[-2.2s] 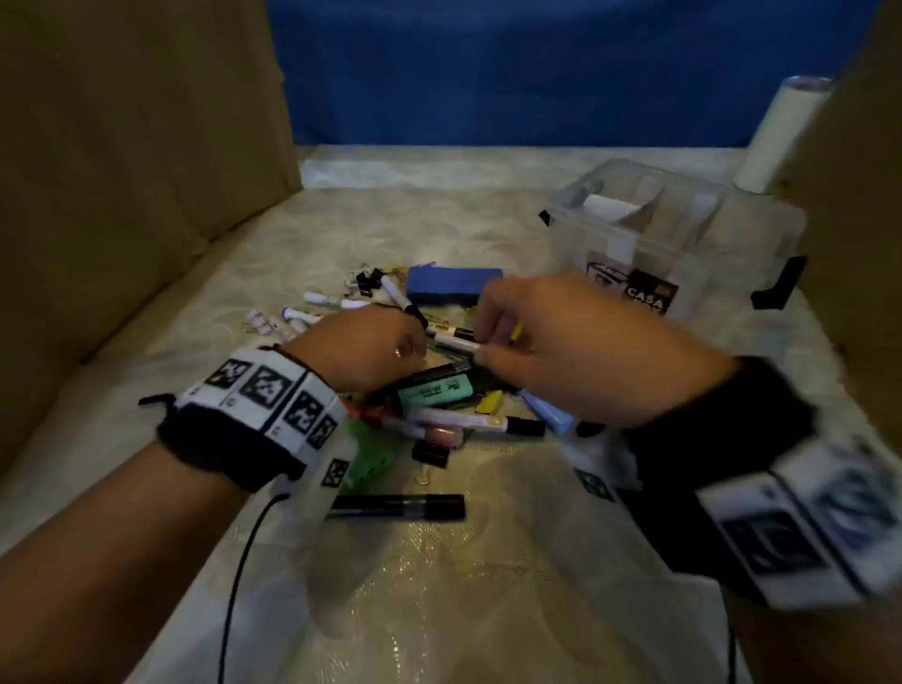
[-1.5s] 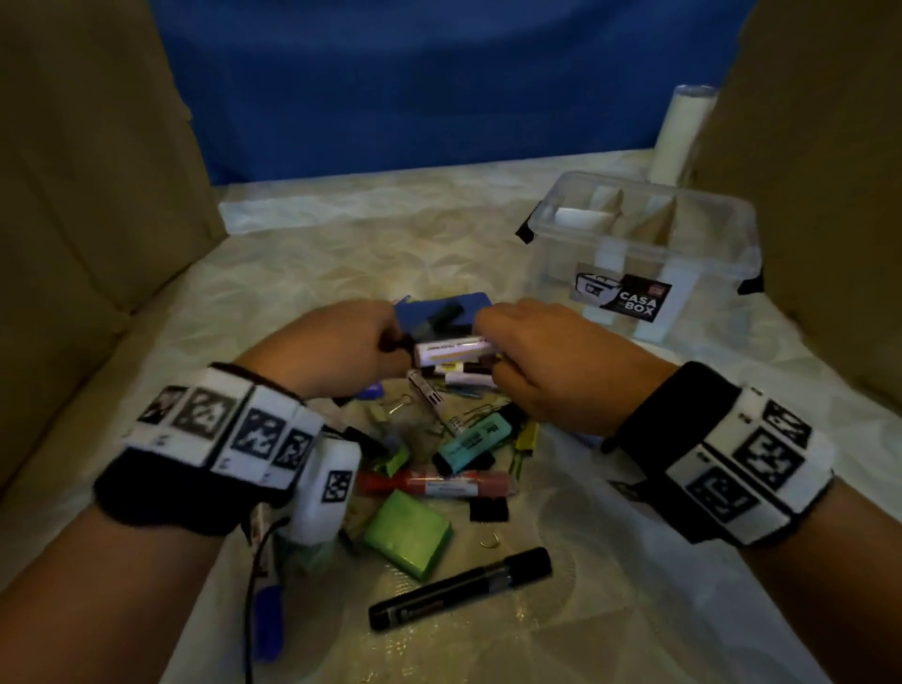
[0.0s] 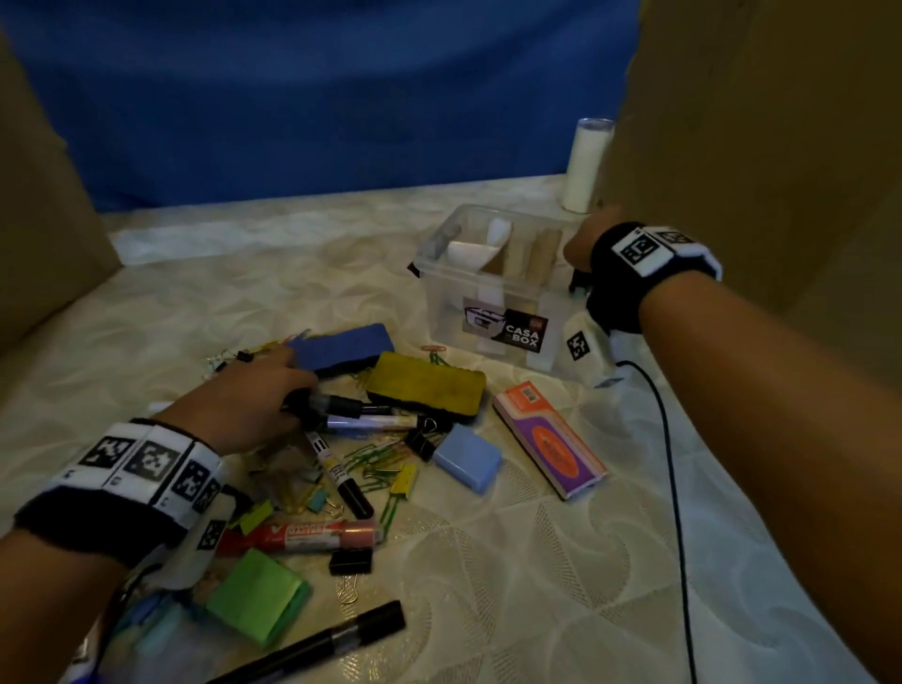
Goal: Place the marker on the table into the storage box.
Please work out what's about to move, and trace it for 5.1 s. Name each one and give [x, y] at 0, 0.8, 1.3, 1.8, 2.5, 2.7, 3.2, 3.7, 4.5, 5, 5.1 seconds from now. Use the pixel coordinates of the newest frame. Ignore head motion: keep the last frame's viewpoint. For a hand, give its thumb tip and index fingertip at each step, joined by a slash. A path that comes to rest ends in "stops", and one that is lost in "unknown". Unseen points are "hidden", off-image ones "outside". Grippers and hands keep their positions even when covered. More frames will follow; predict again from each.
thick black marker: [307, 405] [310, 295] [415, 303] [395, 303] [587, 232] hidden hidden hidden hidden hidden hidden
white Pilot marker with black cap: [342, 408] [389, 319] [568, 184] hidden hidden hidden hidden hidden hidden hidden hidden
white marker with yellow label: [369, 420] [369, 420] [369, 420] [369, 420] [369, 420] [369, 420] [369, 420] [369, 420] [429, 321] [606, 223] [594, 264]
bunch of white markers with black caps: [338, 474] [338, 474] [338, 474] [338, 474] [338, 474] [338, 474] [338, 474] [338, 474] [340, 445] [367, 408] [370, 406]
left hand: [309, 422]/[321, 405] [343, 297]/[344, 287] [445, 309]/[425, 287] [398, 328]/[395, 311] [589, 239]/[591, 218] [596, 272]/[600, 249] [420, 321]/[430, 323] [307, 427]/[329, 412] [328, 446]/[337, 437] [337, 397]/[373, 380] [336, 400]/[372, 378]
right hand: [574, 241]/[598, 230] [459, 291]/[448, 261] [545, 190]/[541, 194] [597, 266]/[555, 267] [620, 278]/[617, 252] [618, 274]/[619, 250] [615, 273]/[611, 253] [407, 402]/[406, 406] [436, 322]/[443, 330] [606, 227]/[617, 212] [593, 245]/[615, 238]

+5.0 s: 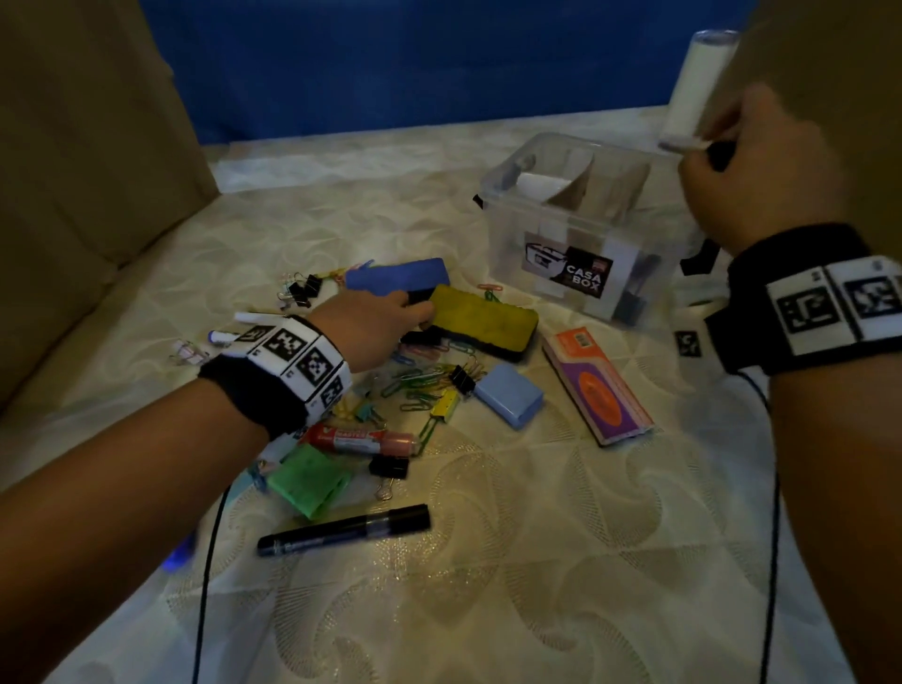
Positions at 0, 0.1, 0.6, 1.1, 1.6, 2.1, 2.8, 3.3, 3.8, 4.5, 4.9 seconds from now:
white marker with yellow label: [698, 147] [677, 199] hidden hidden hidden hidden hidden hidden hidden hidden hidden
bunch of white markers with black caps: [419, 336] [422, 335] [428, 341] [451, 243] [705, 100] [703, 193] hidden hidden hidden hidden hidden
slim white marker with black cap: [259, 319] [259, 319] [259, 319] [259, 319] [259, 319] [259, 319] [259, 319] [259, 319] [259, 319] [343, 284] [258, 256]
slim white marker with blue cap: [225, 338] [225, 338] [225, 338] [225, 338] [225, 338] [225, 338] [225, 338] [225, 338] [257, 346] [277, 307] [243, 375]
left hand: [391, 322]/[426, 310] [390, 325]/[426, 309] [413, 339]/[414, 328] [429, 273]/[468, 234] [688, 84]/[689, 52] [668, 215]/[665, 196] [601, 272]/[624, 216] [250, 351]/[261, 326] [238, 359]/[242, 341] [275, 314]/[282, 297] [241, 381]/[268, 364]
right hand: [696, 150]/[714, 134] [679, 176]/[709, 168] [647, 188]/[661, 194] [701, 212]/[712, 201] [700, 204]/[713, 186] [705, 199]/[719, 176] [702, 202]/[707, 190] [498, 197]/[499, 170] [319, 330]/[330, 321] [393, 263]/[394, 274] [295, 299]/[266, 278]

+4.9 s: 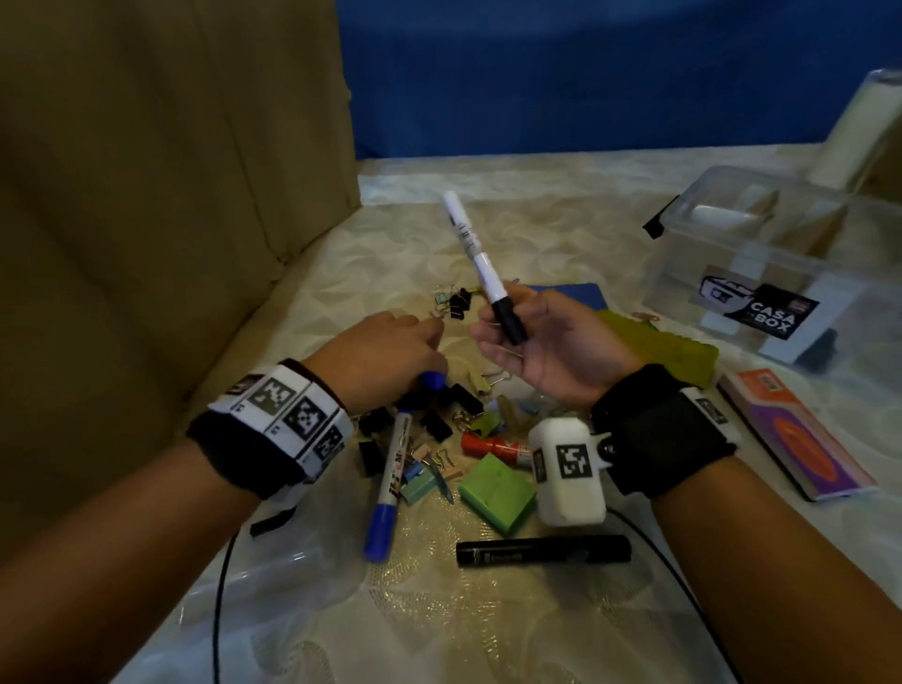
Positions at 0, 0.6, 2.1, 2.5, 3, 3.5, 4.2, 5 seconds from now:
slim white marker with blue cap: [431, 379] hidden [660, 341] [751, 321] outside outside hidden hidden
left hand: [424, 385]/[445, 371] [427, 381]/[445, 377] [644, 348]/[628, 336] [729, 337]/[724, 316] outside outside [708, 253]/[734, 188] [400, 465]/[367, 466]
right hand: [510, 312]/[481, 289] [452, 383]/[469, 385] [874, 224]/[856, 211] outside outside outside outside [526, 459]/[524, 435]

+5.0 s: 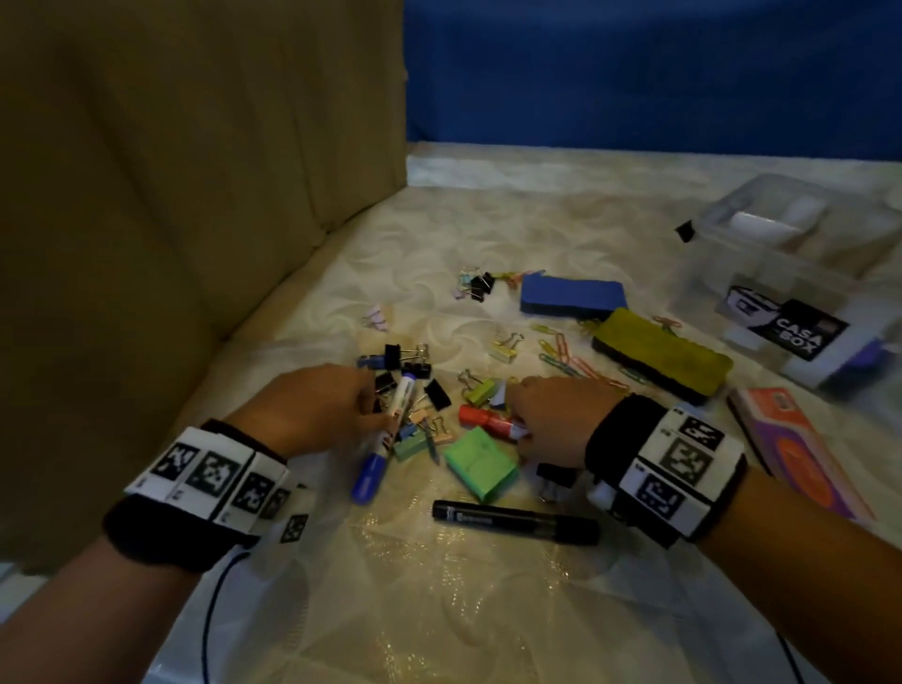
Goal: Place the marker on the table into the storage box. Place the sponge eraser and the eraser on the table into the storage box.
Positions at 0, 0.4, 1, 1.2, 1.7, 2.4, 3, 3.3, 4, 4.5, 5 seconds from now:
whiteboard marker with blue cap: [385, 437] [406, 413] [559, 350] [571, 359] [766, 328] hidden hidden hidden hidden hidden hidden
red marker: [496, 423] [590, 297] outside outside hidden hidden hidden hidden hidden hidden hidden
yellow sponge eraser: [661, 355] [661, 355] [661, 355] [661, 355] [661, 355] [661, 355] [661, 355] [663, 352] [682, 354] [584, 308] [534, 254]
eraser in orange and purple sleeve: [796, 454] [796, 454] [796, 454] [796, 454] [796, 454] [796, 454] [796, 454] [782, 439] [850, 377] [798, 345] [578, 304]
left hand: [394, 420]/[365, 416] [424, 411]/[395, 410] [536, 355]/[530, 353] [534, 366]/[539, 356] [662, 366]/[760, 316] outside [633, 360]/[651, 333] [643, 358]/[663, 328] [684, 372]/[694, 324] [609, 276]/[629, 273] [545, 256]/[572, 272]
right hand: [512, 433]/[516, 411] [593, 303]/[596, 306] outside outside outside outside [866, 366]/outside [741, 450]/[804, 401] [817, 366]/[828, 349] [745, 310]/[753, 300] [551, 337]/[569, 236]

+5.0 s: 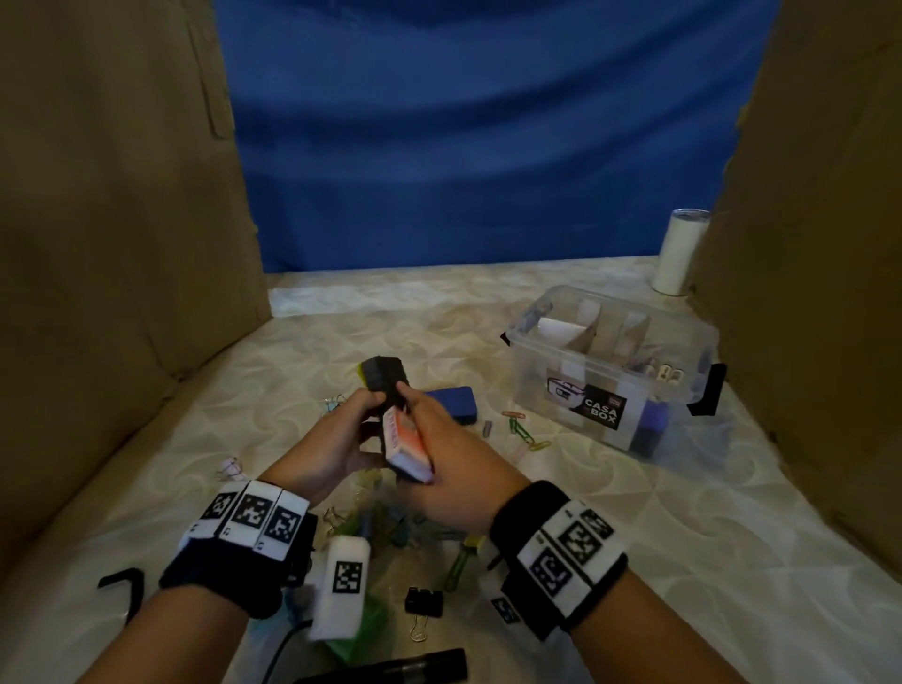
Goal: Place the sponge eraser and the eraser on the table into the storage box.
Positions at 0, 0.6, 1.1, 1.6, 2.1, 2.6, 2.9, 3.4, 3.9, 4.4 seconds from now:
yellow sponge eraser: [382, 388] [385, 382] [378, 411] [413, 429] [527, 418] [571, 422] [571, 459] [412, 433] [409, 420] [429, 409]
blue sponge eraser: [448, 405] [448, 405] [448, 405] [448, 405] [453, 410] [450, 404] [412, 405] [371, 387] [373, 375] [367, 384]
eraser in orange and purple sleeve: [406, 444] [411, 468] [503, 442] [463, 430] [559, 420] [582, 435] [537, 439] [413, 465] [410, 451] [432, 436]
left hand: [383, 396]/[411, 404] [378, 375]/[405, 383] [374, 384]/[398, 382] [421, 401]/[447, 401] [486, 369]/[481, 374] [430, 415]/[432, 394] [421, 408]/[418, 381] [384, 416]/[387, 368] [391, 411]/[392, 359] [372, 397]/[375, 355]
right hand: [392, 477]/[395, 379] [406, 499]/[400, 424] [468, 422]/[480, 397] [434, 383]/[451, 376] [533, 371]/[523, 372] [549, 392]/[546, 380] [502, 408]/[501, 384] [391, 489]/[383, 440] [394, 475]/[388, 432] [417, 461]/[411, 413]

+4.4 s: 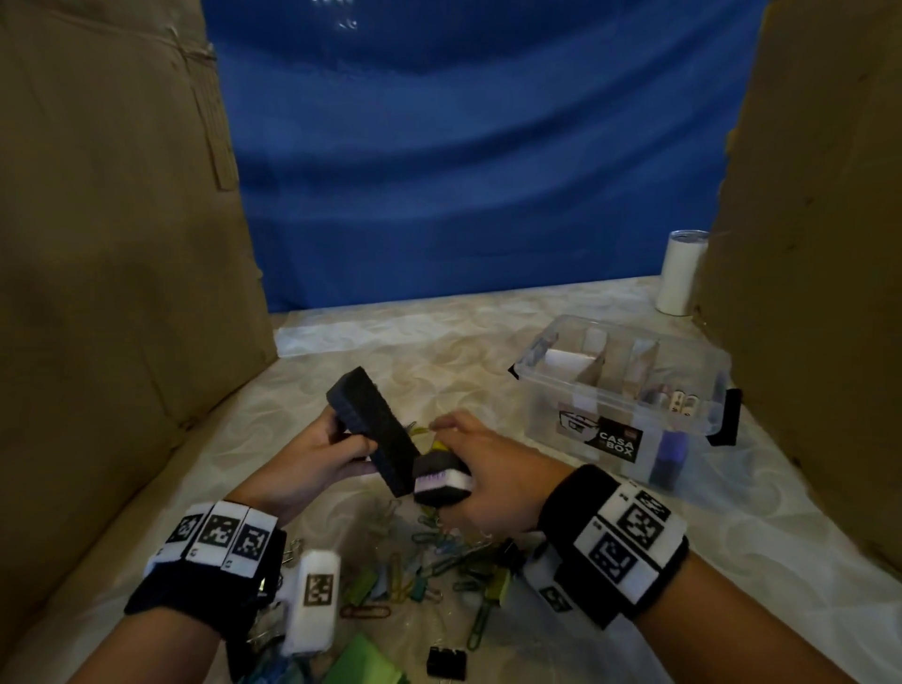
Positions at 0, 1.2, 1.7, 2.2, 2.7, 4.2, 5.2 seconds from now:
yellow sponge eraser: [438, 461] [417, 445] [454, 365] [459, 377] [595, 306] [621, 361] hidden
blue sponge eraser: [374, 429] [389, 456] [441, 409] [489, 336] [602, 335] [646, 362] hidden
eraser in orange and purple sleeve: [443, 485] [454, 474] [500, 408] [541, 347] [579, 291] [601, 350] hidden
left hand: [380, 445]/[381, 400] [456, 474]/[459, 438] [454, 443]/[427, 345] [430, 292]/[447, 295] [605, 358]/[579, 271] [603, 360]/[596, 342] [603, 372]/[600, 360]
right hand: [428, 511]/[420, 459] [438, 410]/[415, 390] [420, 407]/[441, 339] [517, 332]/[525, 306] [597, 267]/[594, 287] [595, 309]/[617, 329] [631, 370]/[621, 360]

